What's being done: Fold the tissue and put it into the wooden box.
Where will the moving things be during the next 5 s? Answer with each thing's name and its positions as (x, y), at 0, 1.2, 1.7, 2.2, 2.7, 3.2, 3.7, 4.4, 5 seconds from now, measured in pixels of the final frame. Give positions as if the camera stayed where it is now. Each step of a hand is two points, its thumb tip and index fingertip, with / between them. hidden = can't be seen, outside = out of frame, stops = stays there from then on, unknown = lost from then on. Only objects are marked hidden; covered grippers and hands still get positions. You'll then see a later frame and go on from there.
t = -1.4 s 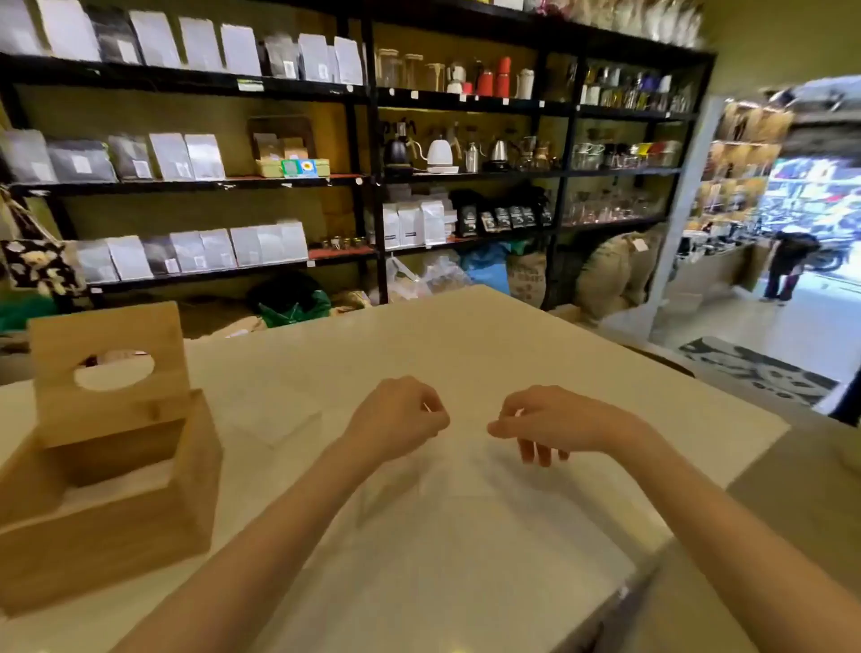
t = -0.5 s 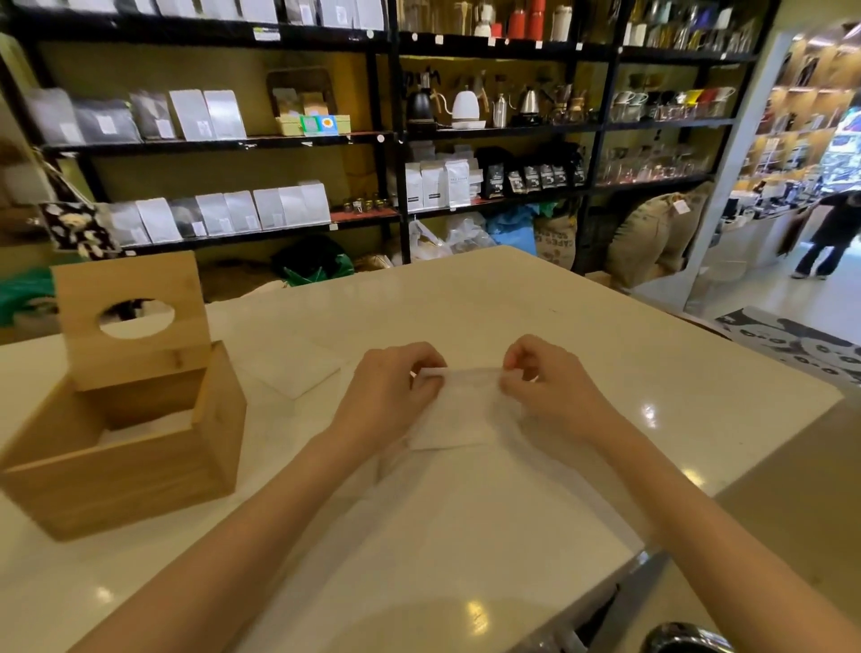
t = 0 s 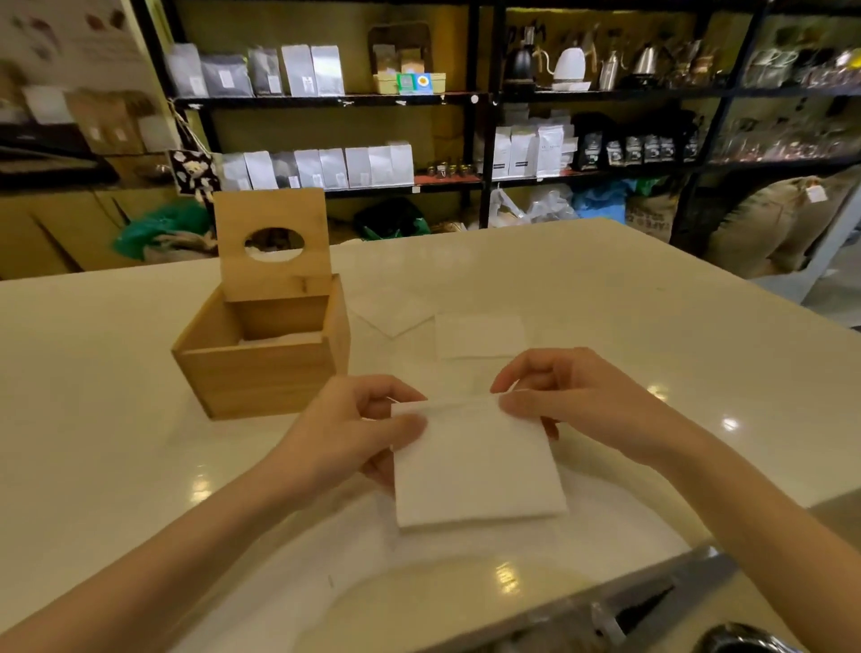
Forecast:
white folded tissue: (474, 460) (449, 494) (449, 494) (449, 494) hidden hidden hidden hidden hidden
white folded tissue: (437, 380) (434, 395) (444, 397) (451, 361) (457, 472) (450, 485) (436, 513) stops
white folded tissue: (480, 335) (480, 335) (480, 335) (480, 335) (480, 335) (480, 335) (480, 335) (485, 336) (487, 313)
left hand: (426, 412)/(437, 410) (407, 352)/(423, 333) (405, 368)/(412, 342) (429, 351)/(432, 339) (398, 451)/(406, 436) (398, 455)/(398, 440) (459, 327)/(463, 308) (473, 330)/(464, 310) (457, 305)/(464, 309)
right hand: (497, 401)/(491, 401) (443, 363)/(452, 361) (465, 376)/(458, 372) (491, 371)/(486, 320) (495, 459)/(478, 447) (484, 472)/(475, 471) (501, 308)/(487, 304) (503, 328)/(497, 322) (515, 303)/(512, 292)

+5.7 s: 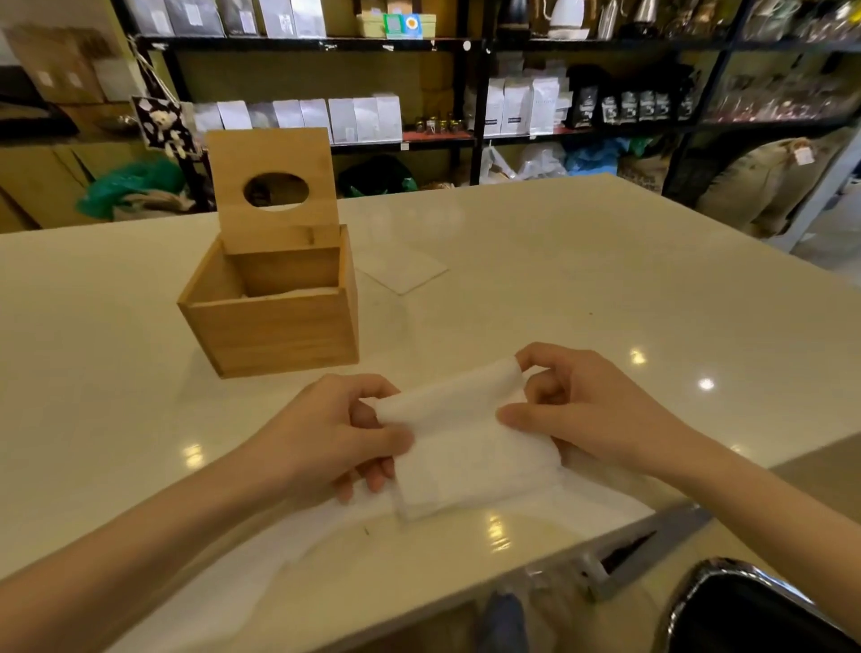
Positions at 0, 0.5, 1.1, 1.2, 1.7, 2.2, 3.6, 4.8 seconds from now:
white folded tissue: (401, 269) (401, 269) (401, 269) (401, 269) (410, 268) (442, 228) (465, 447) (456, 450)
left hand: (417, 431)/(422, 418) (438, 388)/(444, 351) (423, 226)/(420, 212) (413, 238)/(410, 218) (412, 261)/(410, 249) (420, 203)/(419, 201) (407, 412)/(412, 403) (416, 423)/(418, 390)
right hand: (502, 410)/(498, 389) (484, 394)/(477, 360) (430, 239)/(435, 225) (420, 243)/(433, 236) (433, 257)/(435, 260) (466, 215)/(461, 202) (502, 399)/(496, 389) (483, 402)/(480, 390)

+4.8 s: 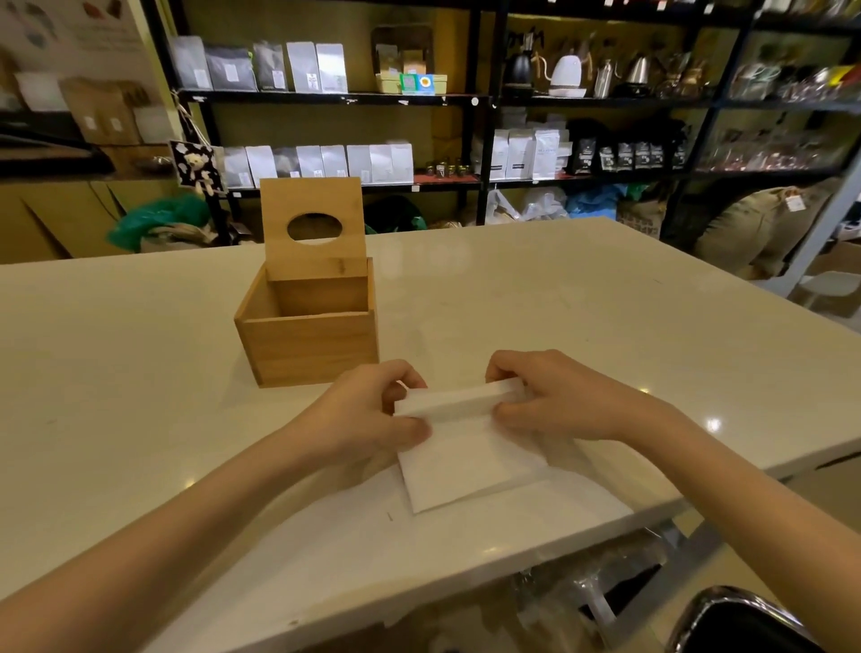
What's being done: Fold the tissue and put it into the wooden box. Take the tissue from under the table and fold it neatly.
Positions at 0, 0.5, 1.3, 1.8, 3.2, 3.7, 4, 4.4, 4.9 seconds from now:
white folded tissue: (468, 444) (354, 327) (320, 307) (323, 323) (320, 317) (311, 313) (302, 306) hidden hidden
left hand: (432, 425)/(434, 397) (322, 305)/(325, 305) (295, 298)/(276, 295) (291, 310)/(279, 306) (298, 266)/(278, 322) (296, 263)/(286, 314) (329, 250)/(325, 244) (486, 394)/(427, 267) outside/(493, 619)
right hand: (490, 409)/(488, 399) (398, 302)/(400, 310) (352, 274)/(356, 280) (358, 285)/(361, 287) (327, 264)/(350, 320) (331, 248)/(351, 315) (349, 221)/(368, 256) (518, 368)/(490, 295) outside/(600, 592)

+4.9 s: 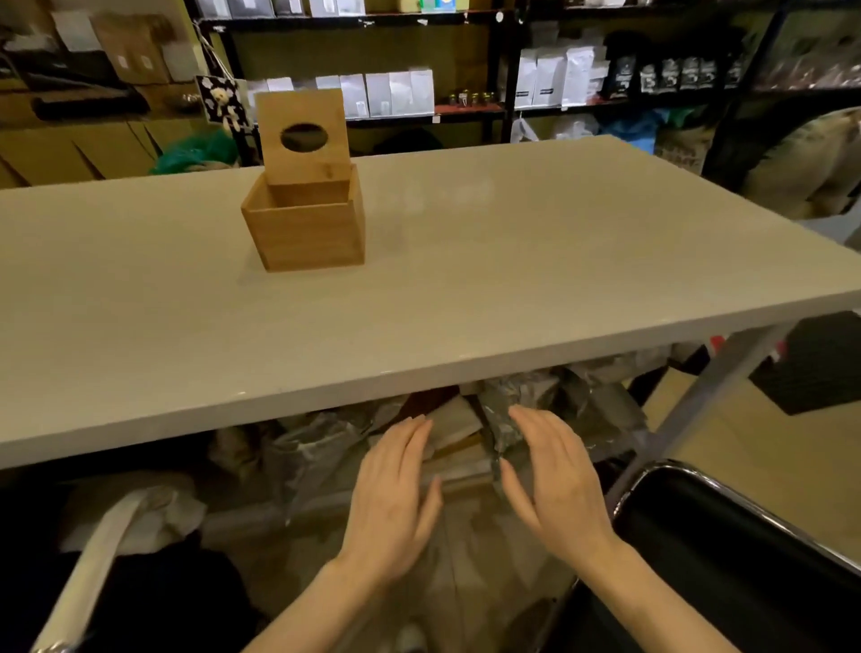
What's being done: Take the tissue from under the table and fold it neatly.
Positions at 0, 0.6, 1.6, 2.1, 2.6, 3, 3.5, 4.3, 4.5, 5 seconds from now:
stack of white tissues: hidden hidden hidden hidden (412, 479) (397, 519) (321, 325) (327, 309) (327, 319) (327, 319)
stack of white tissues: hidden hidden hidden hidden (461, 429) (529, 467) (465, 272) (425, 261) (425, 259) (442, 275)
left hand: (443, 479)/(431, 423) (415, 441)/(401, 416) unknown
right hand: (501, 456)/(509, 406) (451, 439)/(444, 407) unknown

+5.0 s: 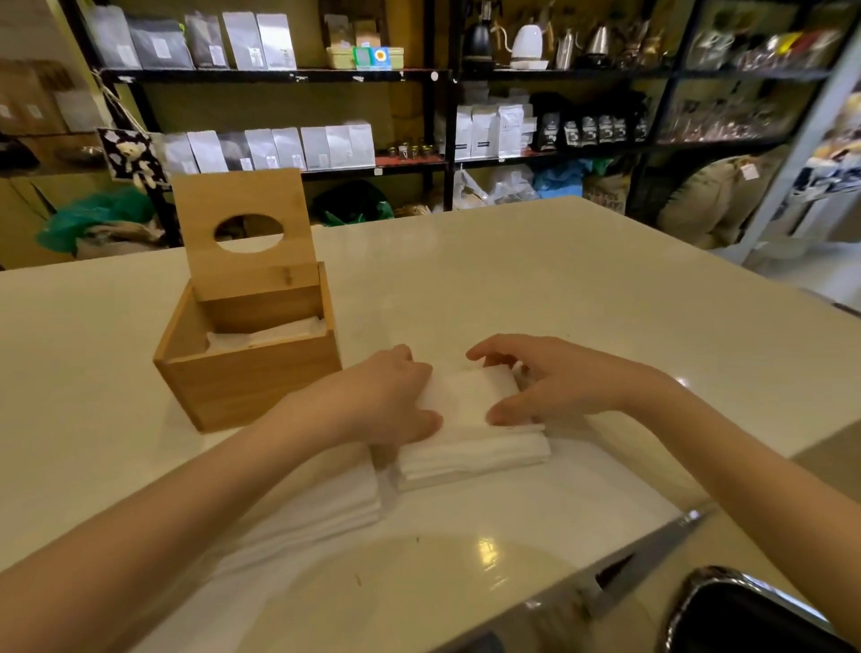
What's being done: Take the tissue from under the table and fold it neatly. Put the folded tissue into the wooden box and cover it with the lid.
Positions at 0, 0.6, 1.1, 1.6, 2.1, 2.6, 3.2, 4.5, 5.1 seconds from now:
stack of white tissues: (307, 505) (307, 505) (307, 505) (307, 505) (307, 505) (306, 531) (301, 554) (281, 354) (288, 373)
stack of white tissues: (471, 423) (468, 416) (351, 367) (270, 470) (279, 468) (278, 475) (260, 491) (250, 293) (262, 318)
left hand: (450, 412)/(436, 379) (453, 407)/(435, 389) (293, 365)/(327, 335) (232, 456)/(224, 445) (236, 439)/(222, 407) (254, 482)/(240, 423) (253, 497)/(253, 425) (218, 288)/(206, 296) (238, 323)/(211, 346)
right hand: (482, 413)/(460, 352) (484, 398)/(485, 384) (405, 332)/(379, 305) (327, 427)/(326, 398) (333, 417)/(358, 363) (315, 472)/(313, 426) (332, 461)/(317, 405) (293, 292)/(299, 296) (300, 304)/(317, 322)

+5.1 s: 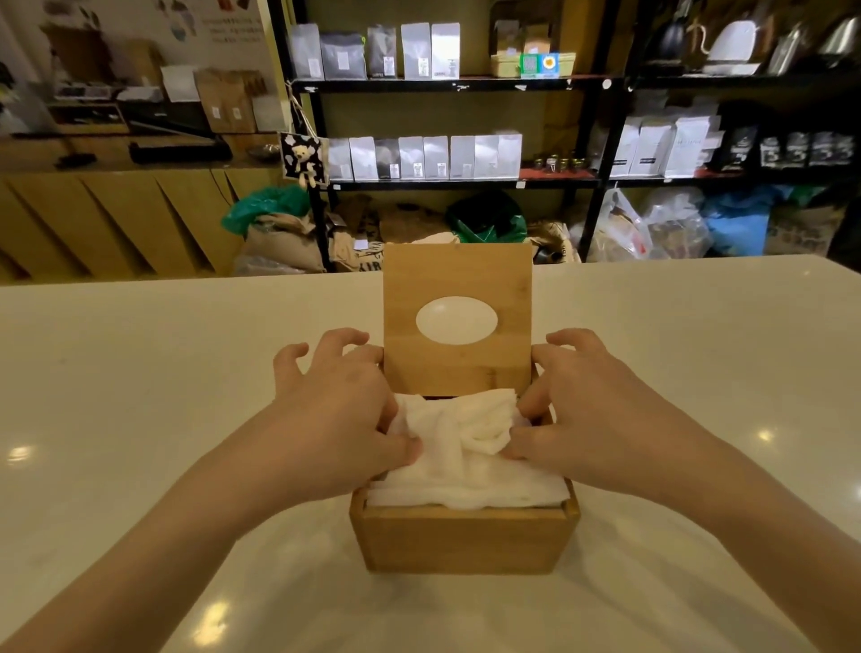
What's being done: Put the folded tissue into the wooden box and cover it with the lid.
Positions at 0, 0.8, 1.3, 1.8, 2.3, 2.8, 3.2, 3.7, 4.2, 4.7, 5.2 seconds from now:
left hand: (423, 430)/(388, 450) (438, 444)/(431, 421) (439, 487)/(427, 398) (414, 485)/(415, 412) (434, 488)/(405, 423) (463, 458)/(444, 388) (452, 477)/(449, 402) (468, 418)/(452, 408) (455, 428)/(451, 413) (455, 336)/(428, 175) (440, 304)/(449, 211)
right hand: (502, 423)/(514, 442) (487, 422)/(487, 423) (497, 437)/(475, 382) (493, 465)/(500, 417) (513, 476)/(482, 420) (463, 443)/(460, 396) (453, 456)/(452, 400) (476, 444)/(471, 416) (477, 429)/(461, 394) (462, 304)/(501, 154) (480, 302)/(486, 216)

